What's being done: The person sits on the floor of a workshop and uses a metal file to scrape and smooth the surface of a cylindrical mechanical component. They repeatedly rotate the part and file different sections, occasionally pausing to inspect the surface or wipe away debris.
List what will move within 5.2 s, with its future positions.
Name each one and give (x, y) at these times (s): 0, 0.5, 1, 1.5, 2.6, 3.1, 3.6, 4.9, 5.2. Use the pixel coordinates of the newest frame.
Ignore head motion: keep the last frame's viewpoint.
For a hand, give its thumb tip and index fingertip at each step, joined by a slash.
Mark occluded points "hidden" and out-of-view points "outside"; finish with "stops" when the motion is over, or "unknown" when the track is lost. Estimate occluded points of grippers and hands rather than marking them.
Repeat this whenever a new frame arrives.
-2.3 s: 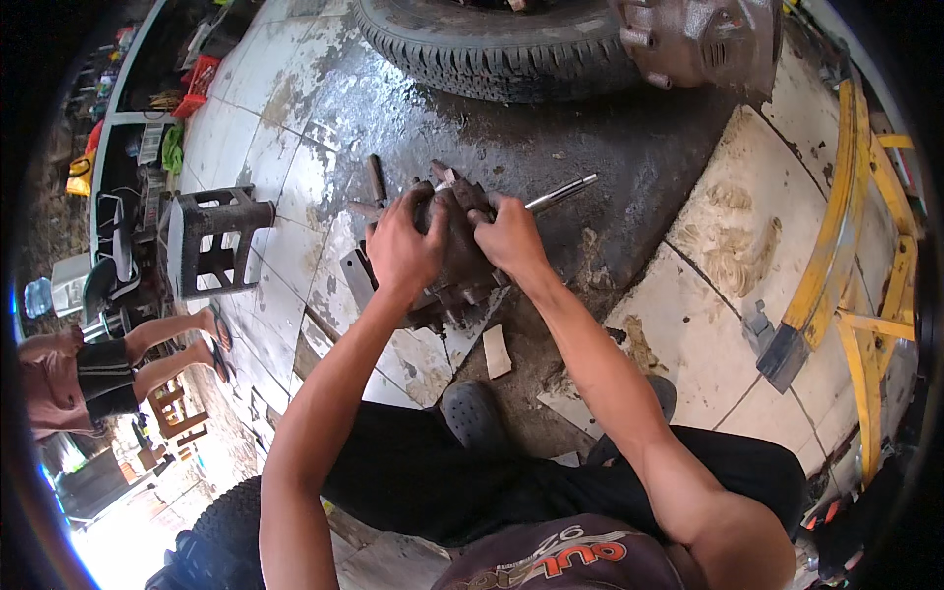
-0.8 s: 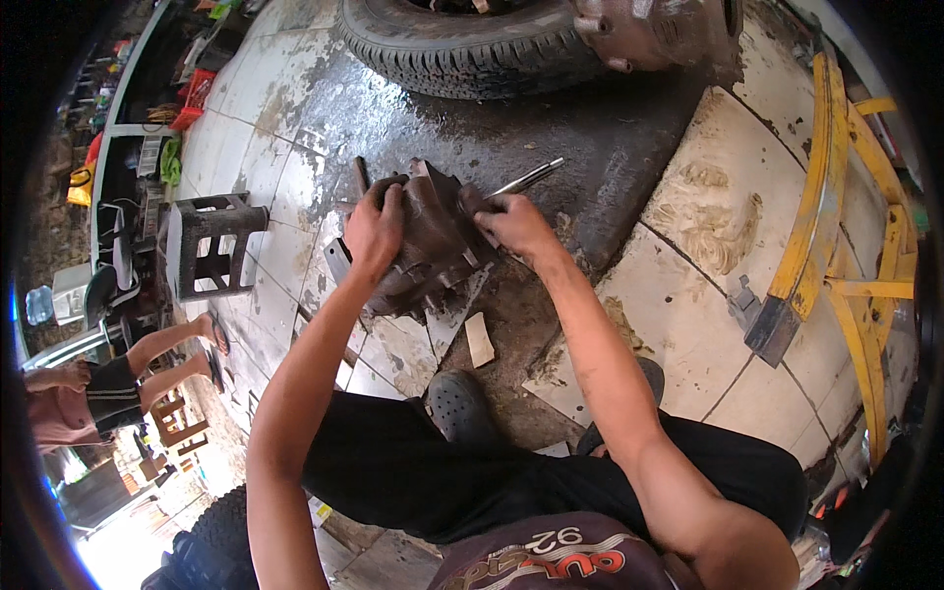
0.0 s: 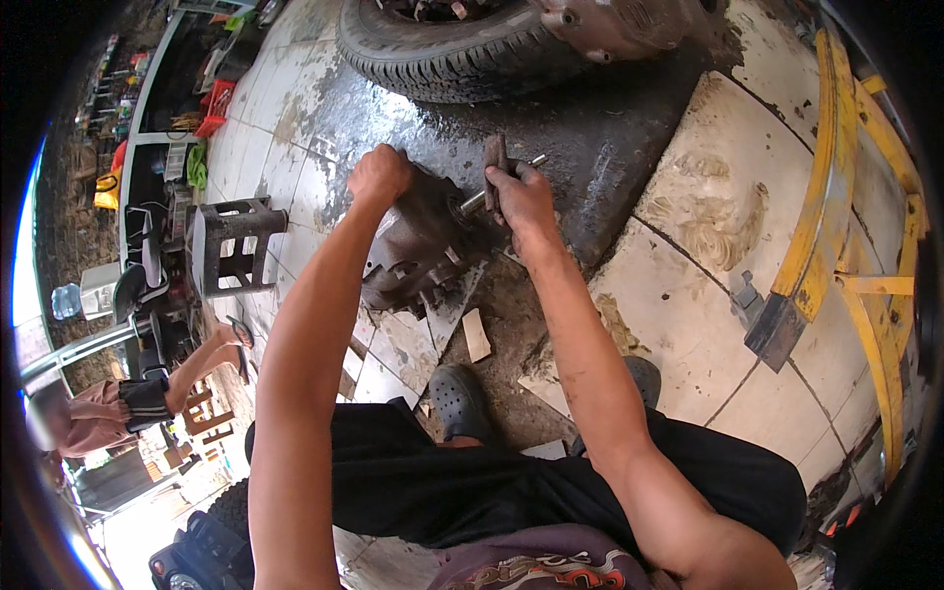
metal gearbox housing with shaft: (416, 236) (406, 255) stops
flat dark brown file: (494, 167) (519, 159) (517, 164) (517, 170) (442, 215) (413, 242) (370, 264) (371, 224) (401, 220)
left hand: (406, 161)/(388, 165) (493, 251)/(484, 234) (509, 293)/(492, 266) (494, 300)/(476, 261) (407, 280)/(380, 243) (379, 238)/(389, 224) (326, 263)/(346, 243) (352, 223)/(359, 219) (373, 236)/(374, 223)
right hand: (489, 170)/(488, 176) (514, 157)/(510, 165) (511, 159)/(508, 161) (508, 165)/(507, 161) (438, 222)/(448, 207) (408, 237)/(408, 228) (371, 256)/(372, 240) (372, 256)/(358, 222) (411, 205)/(389, 204)

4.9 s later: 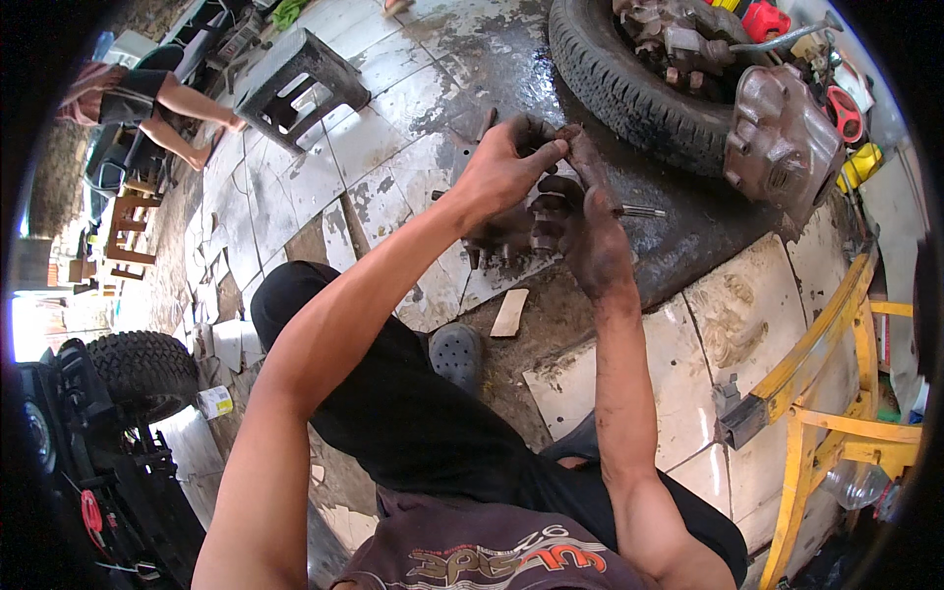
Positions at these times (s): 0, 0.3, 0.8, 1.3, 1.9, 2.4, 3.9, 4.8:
flat dark brown file: (584, 162) (607, 180) (603, 185) (551, 218) (552, 220) (550, 213) (560, 210) (545, 187)
left hand: (564, 147)/(554, 148) (583, 172)/(575, 163) (570, 170)/(565, 155) (520, 172)/(524, 139) (519, 167)/(509, 145) (517, 171)/(508, 149) (523, 159)/(512, 142) (520, 161)/(511, 146)
right hand: (598, 186)/(568, 151) (633, 177)/(592, 160) (586, 192)/(585, 169) (544, 227)/(546, 196) (538, 234)/(541, 200) (537, 233)/(539, 200) (531, 223)/(547, 180) (519, 230)/(540, 174)

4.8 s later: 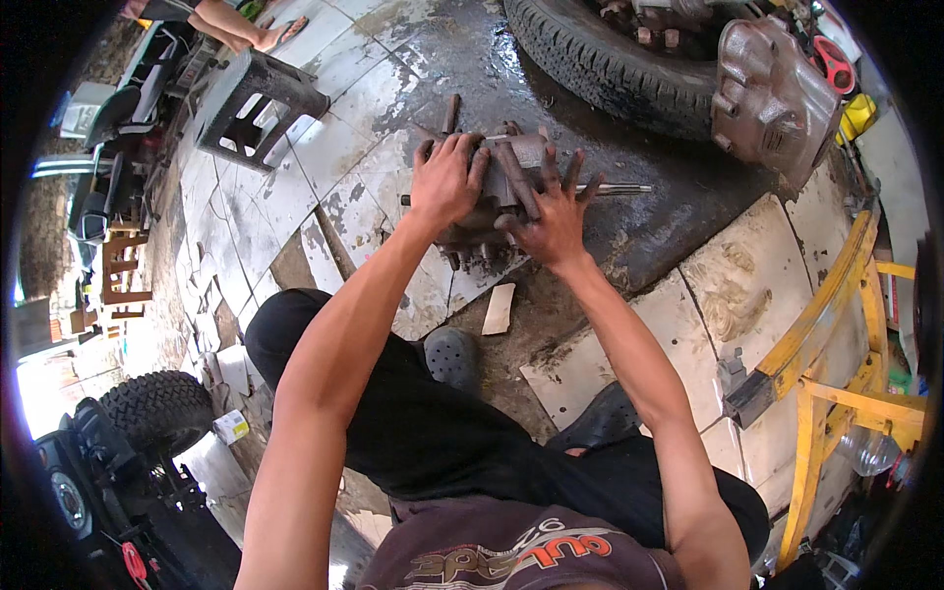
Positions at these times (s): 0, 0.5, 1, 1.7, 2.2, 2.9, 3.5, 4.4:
flat dark brown file: (516, 178) (531, 211) (530, 203) (531, 204) (531, 203) (519, 180) (530, 202) (652, 176)
left hand: (485, 154)/(475, 137) (484, 153)/(473, 137) (486, 152)/(473, 138) (486, 157)/(469, 139) (486, 154)/(471, 137) (491, 153)/(474, 137) (488, 157)/(473, 142) (528, 322)/(538, 272)
right hand: (494, 228)/(509, 165) (526, 225)/(520, 190) (522, 211)/(516, 183) (528, 214)/(533, 187) (525, 216)/(522, 187) (516, 203)/(516, 168) (523, 213)/(520, 182) (647, 178)/(648, 160)

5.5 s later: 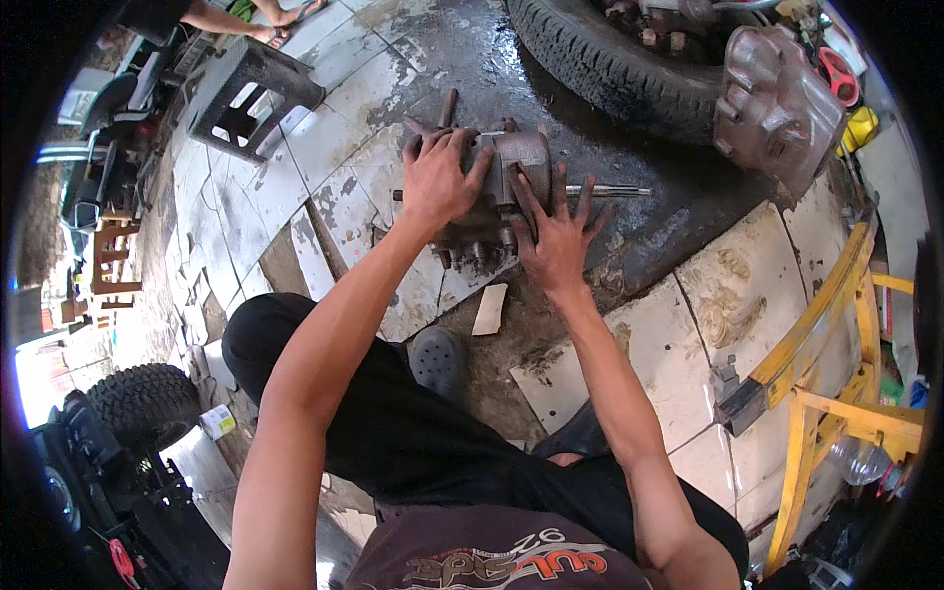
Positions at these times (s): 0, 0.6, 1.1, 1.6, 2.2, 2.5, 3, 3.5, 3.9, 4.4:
flat dark brown file: (524, 199) (515, 195) (512, 171) (532, 174) (520, 193) (510, 185) (513, 175) (530, 181) (531, 206) (599, 141)
right hand: (516, 221)/(519, 182) (510, 205)/(507, 166) (513, 196)/(508, 161) (525, 194)/(516, 159) (520, 202)/(514, 167) (514, 210)/(511, 173) (505, 192)/(513, 148) (533, 193)/(533, 158) (532, 212)/(525, 178) (596, 137)/(595, 116)

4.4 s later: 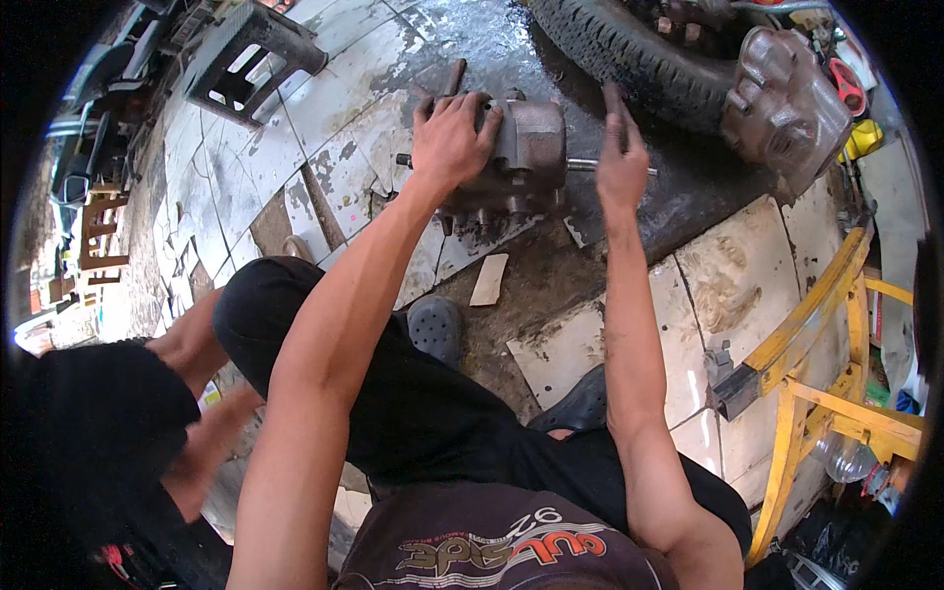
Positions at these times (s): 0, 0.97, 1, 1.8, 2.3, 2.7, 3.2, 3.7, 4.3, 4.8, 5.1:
flat dark brown file: (615, 118) (541, 244) (550, 235) (571, 192) (477, 267) (603, 238) (603, 180) (565, 212) (567, 195) (595, 188) (594, 184)
left hand: (498, 111)/(481, 96) (501, 114)/(482, 98) (500, 114)/(481, 98) (516, 115)/(501, 89) (526, 125)/(514, 91) (518, 282)/(526, 254) (499, 175)/(492, 148) (537, 191)/(546, 91) (540, 176)/(521, 92) (552, 145)/(504, 75) (553, 150)/(500, 85)
right hand: (614, 113)/(612, 93) (528, 236)/(527, 223) (536, 231)/(535, 217) (571, 208)/(570, 179) (481, 283)/(477, 258) (589, 237)/(590, 239) (602, 185)/(604, 175) (573, 199)/(579, 197) (568, 182)/(574, 176) (604, 181)/(593, 172) (598, 181)/(593, 174)

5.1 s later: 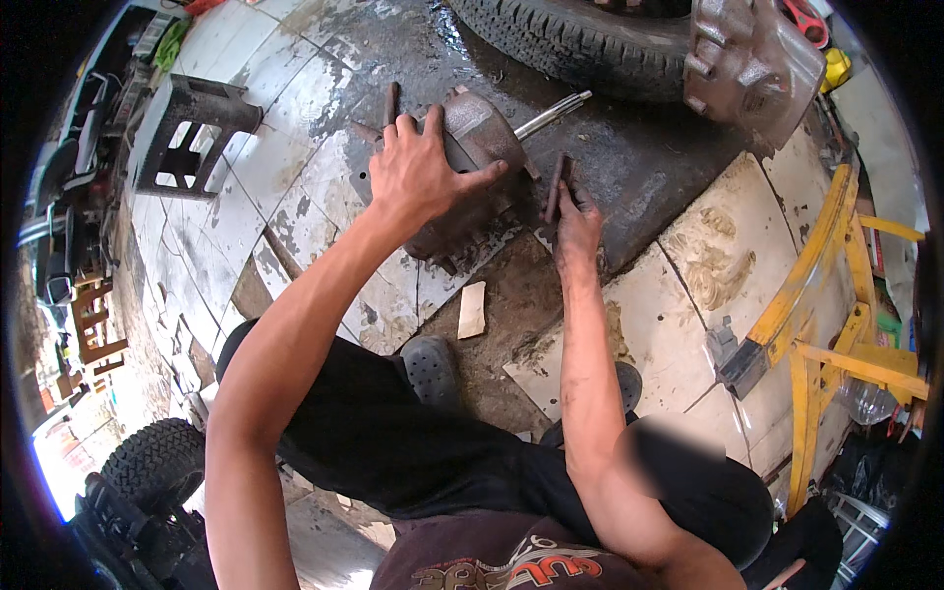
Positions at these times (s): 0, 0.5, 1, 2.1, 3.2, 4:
flat dark brown file: (556, 187) (518, 185) (531, 185) (519, 187) (533, 182) (526, 168)
right hand: (559, 185)/(553, 176) (526, 176)/(530, 163) (540, 172)/(541, 168) (537, 164)/(537, 169) (542, 166)/(538, 167) (532, 163)/(529, 164)

